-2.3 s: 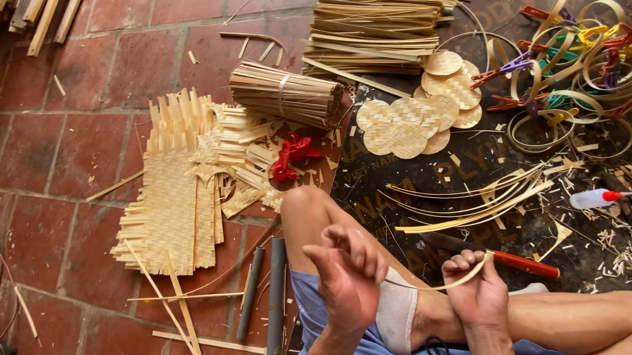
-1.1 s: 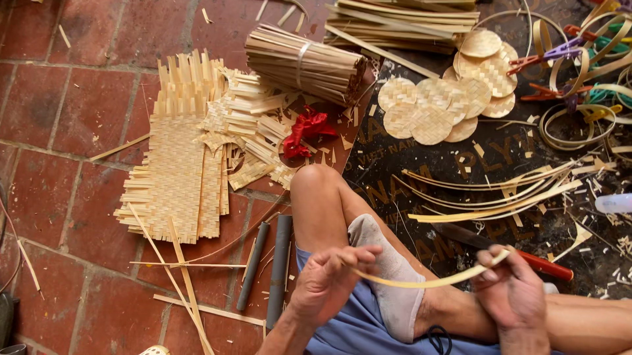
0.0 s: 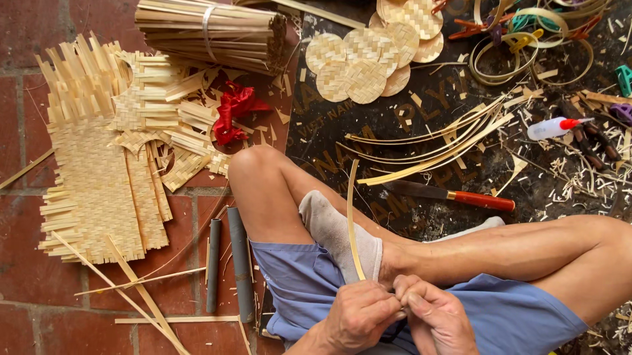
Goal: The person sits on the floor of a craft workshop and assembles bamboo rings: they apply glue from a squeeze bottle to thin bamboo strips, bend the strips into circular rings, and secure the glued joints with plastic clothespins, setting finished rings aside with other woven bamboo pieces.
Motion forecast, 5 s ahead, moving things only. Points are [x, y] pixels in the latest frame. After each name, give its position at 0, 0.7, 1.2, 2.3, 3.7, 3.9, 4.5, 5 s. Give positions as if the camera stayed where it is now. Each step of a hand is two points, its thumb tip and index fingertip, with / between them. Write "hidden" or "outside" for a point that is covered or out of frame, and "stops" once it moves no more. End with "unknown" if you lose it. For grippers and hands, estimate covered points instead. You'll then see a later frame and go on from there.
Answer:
thin bamboo strip: [355, 254] [351, 262] [345, 242] [362, 267] [365, 264] [367, 266] [378, 269] [366, 258]
left hand: [402, 315]/[400, 304] [266, 286]/[272, 272] [297, 238]/[288, 221] [351, 279]/[352, 275] [353, 278]/[354, 273] [363, 284]/[363, 278] [391, 316]/[388, 299] [370, 298]/[364, 282]
right hand: [418, 299]/[408, 306] [405, 203]/[395, 207] [397, 212]/[397, 195] [379, 274]/[372, 262] [384, 268]/[383, 245] [387, 287]/[394, 265] [413, 298]/[421, 279] [374, 290]/[379, 263]

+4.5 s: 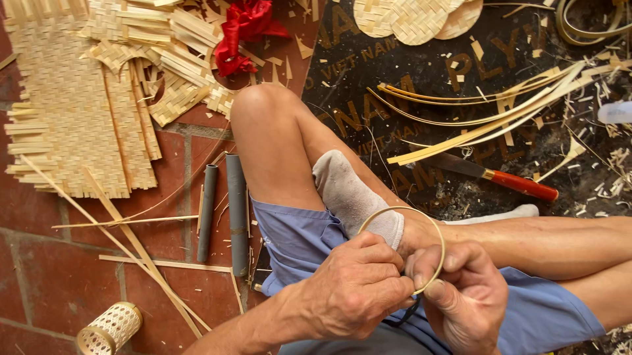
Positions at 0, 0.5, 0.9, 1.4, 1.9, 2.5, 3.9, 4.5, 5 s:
thin bamboo strip: [400, 250] [380, 232] [364, 238] [369, 223] [365, 213] [365, 212] [381, 218] [379, 219] [358, 232]
glue squeeze bottle with red cap: [617, 112] [617, 112] [617, 112] [617, 112] [539, 174] [410, 276] [432, 255] [427, 254] [548, 203]
left hand: [409, 305]/[409, 288] [380, 276]/[376, 259] [361, 281]/[359, 254] [373, 259]/[375, 247] [371, 245]/[373, 228] [371, 244]/[373, 228] [391, 252]/[392, 238] [389, 253]/[393, 238] [358, 264]/[363, 246]
right hand: [436, 289]/[447, 268] [383, 266]/[393, 239] [373, 276]/[380, 203] [562, 130]/[609, 90] unknown

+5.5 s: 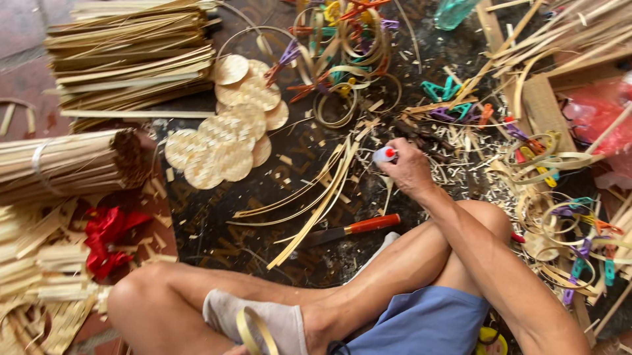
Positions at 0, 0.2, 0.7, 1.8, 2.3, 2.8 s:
thin bamboo strip: [257, 333] [251, 335] [269, 335] [286, 291] [278, 339] [292, 314]
teal plastic clothespin: [433, 91] [433, 91] hidden [313, 308] outside [293, 335]
teal plastic clothespin: [461, 110] [461, 110] hidden hidden [468, 105] [412, 101]
left hand: [270, 350]/[267, 335] [273, 343]/[269, 329] outside/[274, 341] [292, 329]/[292, 310] outside/[270, 354] [279, 344]/[285, 305]
right hand: [379, 163]/[389, 146] [431, 146]/[427, 138] [339, 202]/[332, 201] [352, 300]/[325, 277] [470, 106]/[471, 111] [337, 287]/[318, 266]

